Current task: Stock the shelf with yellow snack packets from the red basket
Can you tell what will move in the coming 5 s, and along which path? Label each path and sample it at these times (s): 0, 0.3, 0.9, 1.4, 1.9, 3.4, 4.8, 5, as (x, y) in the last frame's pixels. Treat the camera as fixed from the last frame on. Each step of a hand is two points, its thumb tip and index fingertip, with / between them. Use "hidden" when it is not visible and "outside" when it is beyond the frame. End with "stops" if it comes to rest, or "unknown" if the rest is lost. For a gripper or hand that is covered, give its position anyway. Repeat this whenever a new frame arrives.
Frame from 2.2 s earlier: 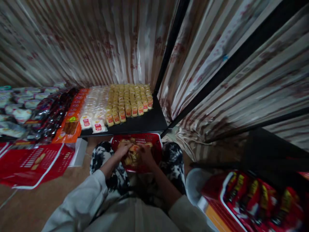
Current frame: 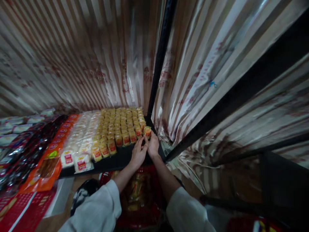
yellow snack packet with red label: hidden hidden hidden hidden hidden hidden (130, 190) (132, 183)
right hand: (146, 136)/(150, 131) (144, 135)/(146, 129) (146, 134)/(146, 128) (145, 129)/(145, 125) (147, 133)/(150, 127) unknown

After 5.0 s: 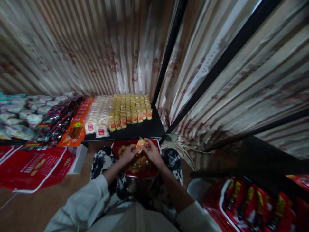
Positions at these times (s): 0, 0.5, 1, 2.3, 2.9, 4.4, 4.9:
yellow snack packet with red label: (140, 146) (147, 133) (150, 118) (151, 114) stops
left hand: (140, 149)/(140, 149) (145, 139)/(147, 135) (145, 132)/(148, 125) (144, 130)/(147, 123) (145, 129)/(147, 123) (133, 152)/(133, 151) (134, 148)/(133, 147)
right hand: (142, 146)/(143, 139) (147, 136)/(148, 131) (150, 121)/(152, 117) stops

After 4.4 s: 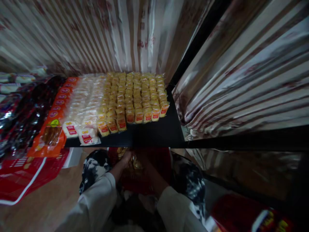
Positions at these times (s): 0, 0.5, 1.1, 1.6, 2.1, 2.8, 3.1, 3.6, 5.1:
yellow snack packet with red label: hidden (134, 160) (132, 161) (140, 165) (149, 152) (131, 124) (131, 123) stops
left hand: (134, 154)/(134, 154) (136, 151)/(134, 149) (132, 159)/(133, 152) (135, 168)/(132, 158) (151, 162)/(146, 154) (128, 143)/(131, 138) (128, 141)/(132, 133) (129, 139)/(133, 128) unknown

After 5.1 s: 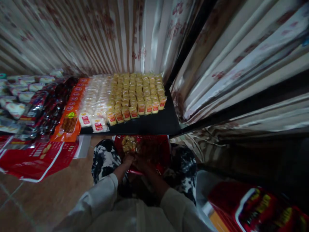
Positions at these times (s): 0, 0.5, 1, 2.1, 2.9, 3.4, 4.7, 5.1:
yellow snack packet with red label: hidden hidden (138, 151) (145, 123) (143, 112) stops

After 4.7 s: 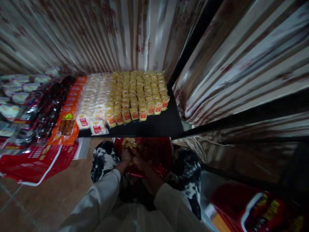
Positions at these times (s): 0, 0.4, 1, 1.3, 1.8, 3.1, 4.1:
yellow snack packet with red label: hidden (135, 154) (140, 154) (149, 152) (150, 148) (152, 114) (151, 110)

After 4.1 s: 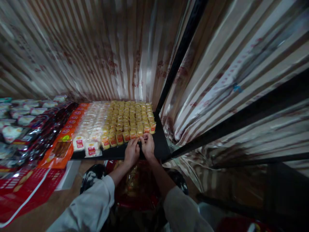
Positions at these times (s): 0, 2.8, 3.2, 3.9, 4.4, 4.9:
yellow snack packet with red label: hidden (132, 173) (135, 177) (146, 151) (161, 113) (158, 108)
left hand: (137, 146)/(140, 139) (131, 182)/(133, 175) (134, 181)/(133, 177) (147, 156)/(142, 156) (150, 124)/(154, 121) (153, 116)/(155, 113)
right hand: (142, 137)/(143, 137) (130, 181)/(126, 178) (139, 176)/(135, 170) (145, 157)/(144, 152) (163, 117)/(166, 111) (160, 110)/(161, 107)

